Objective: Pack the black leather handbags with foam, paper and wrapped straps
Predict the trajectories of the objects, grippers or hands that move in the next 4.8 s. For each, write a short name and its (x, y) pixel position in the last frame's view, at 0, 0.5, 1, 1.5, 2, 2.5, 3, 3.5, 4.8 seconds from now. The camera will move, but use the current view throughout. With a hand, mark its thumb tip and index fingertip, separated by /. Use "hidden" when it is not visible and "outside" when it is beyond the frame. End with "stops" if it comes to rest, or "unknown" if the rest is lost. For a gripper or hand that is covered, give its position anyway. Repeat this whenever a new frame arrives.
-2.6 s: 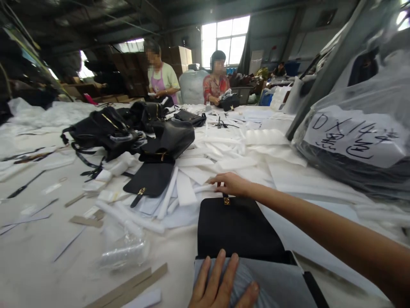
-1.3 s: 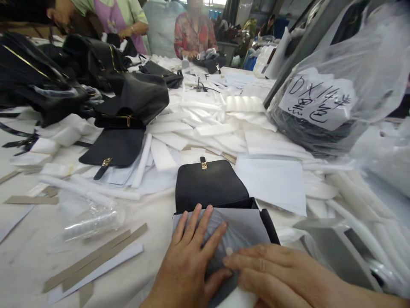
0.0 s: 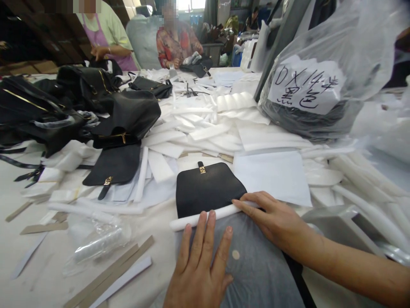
black leather handbag with gold buckle: (224, 231) (225, 231) (224, 229) (225, 228) (231, 264) (232, 268) (244, 273) (250, 290) (254, 306)
white foam stick: (211, 216) (214, 213) (216, 212) (218, 209) hidden hidden hidden hidden hidden
translucent tissue paper sheet: (240, 265) (241, 266) (239, 260) (235, 259) outside outside outside outside outside
left hand: (230, 269)/(227, 229) (227, 264)/(220, 222) (227, 263)/(220, 223) (226, 266)/(219, 222) (230, 272)/(228, 243) (187, 271)/(194, 257) (231, 273)/(229, 234) (230, 262)/(226, 238) (242, 289)/(249, 256)
right hand: (255, 212)/(233, 203) (249, 206)/(233, 202) (248, 190)/(234, 191) (197, 164)/(201, 162) (250, 270)/(233, 263) (251, 267)/(236, 260) (262, 291)/(250, 283) outside/(254, 284) outside/(258, 294)

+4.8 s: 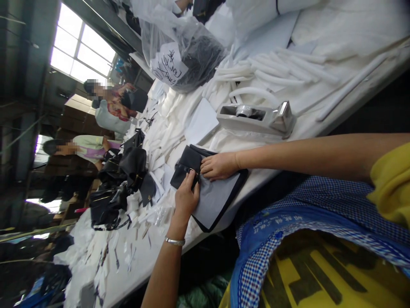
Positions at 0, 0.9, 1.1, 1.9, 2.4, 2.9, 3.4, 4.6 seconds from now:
left hand: (197, 182)/(194, 170) (196, 180)/(194, 172) (192, 179)/(192, 174) (195, 179)/(193, 173) (190, 177)/(189, 172) (197, 181)/(195, 173) (196, 177)/(193, 171) (188, 173)/(186, 171)
right hand: (210, 181)/(209, 179) (210, 182)/(208, 181) (209, 182)/(206, 181) (209, 182)/(207, 180) (209, 181)/(207, 181) (210, 182)/(208, 181) (209, 179)/(209, 179) (213, 190)/(210, 183)

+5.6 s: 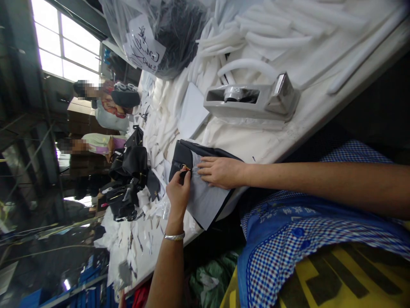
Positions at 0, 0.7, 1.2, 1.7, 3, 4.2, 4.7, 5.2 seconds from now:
left hand: (190, 173)/(188, 170) (184, 176)/(182, 172) (192, 178)/(190, 170) (186, 178)/(182, 171) (179, 176)/(178, 173) (193, 178)/(193, 172) (193, 178)/(194, 172) (189, 180)/(186, 170)
right hand: (208, 186)/(205, 179) (208, 183)/(208, 181) (209, 183)/(209, 182) (210, 185)/(210, 185) (210, 188)/(210, 184) (203, 185)/(198, 173) (203, 183)/(200, 173) (202, 183)/(202, 178)

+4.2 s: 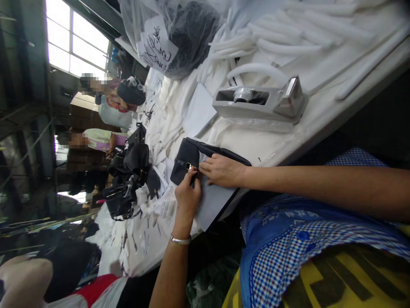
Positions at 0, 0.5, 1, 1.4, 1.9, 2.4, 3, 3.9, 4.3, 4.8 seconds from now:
black leather handbag with gold buckle: (206, 177) (205, 177) (203, 178) (205, 179) (201, 180) (203, 180) (196, 181) (198, 183) (198, 183) (200, 180)
left hand: (197, 176)/(197, 170) (197, 176)/(198, 170) (193, 177)/(190, 168) (191, 174)/(188, 167) (184, 173)/(185, 169) (189, 181)/(186, 176) (204, 187)/(200, 177) stops
right hand: (206, 183)/(203, 171) (207, 181)/(204, 172) (206, 181)/(207, 176) (209, 179)/(207, 177) (197, 172)/(195, 172) (190, 168)/(189, 168) (181, 175)/(180, 176) (189, 173)/(184, 175) (195, 175)/(190, 178) (201, 170)/(191, 175)

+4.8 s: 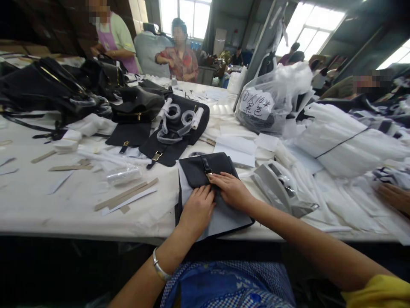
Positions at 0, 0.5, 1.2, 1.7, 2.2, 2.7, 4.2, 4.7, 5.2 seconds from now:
black leather handbag with gold buckle: (213, 193) (214, 195) (220, 196) stops
left hand: (214, 203)/(216, 192) (208, 181)/(216, 169) (218, 174)/(214, 170) (218, 186)/(217, 180) (224, 180)/(212, 176) (216, 186)/(215, 183) (217, 185)/(217, 182) (217, 184)/(221, 173) (213, 179)/(218, 171)
right hand: (220, 188)/(208, 181) (228, 191)/(221, 181) (229, 200)/(225, 190) (232, 198)/(226, 194) (232, 200)/(227, 196) (232, 199)/(227, 196) (230, 202)/(228, 195) (235, 200)/(232, 194) (236, 200)/(231, 192)

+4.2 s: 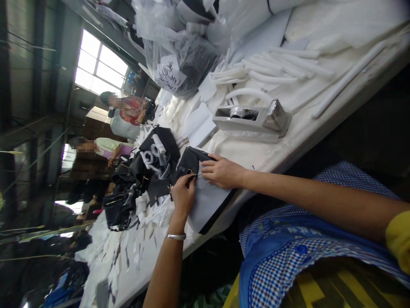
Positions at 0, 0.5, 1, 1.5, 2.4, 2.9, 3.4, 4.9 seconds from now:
left hand: (193, 179)/(194, 176) (190, 180)/(185, 172) (185, 180)/(184, 172) (182, 177)/(180, 171) (196, 181)/(196, 172) (191, 178)/(190, 174) (188, 178)/(188, 174) (221, 217)/(209, 198)
right hand: (208, 182)/(205, 178) (204, 182)/(201, 178) (202, 183)/(198, 179) (201, 193)/(195, 179) (204, 181)/(203, 181) (205, 182)/(202, 182) (204, 181)/(201, 181) (208, 178)/(213, 177)

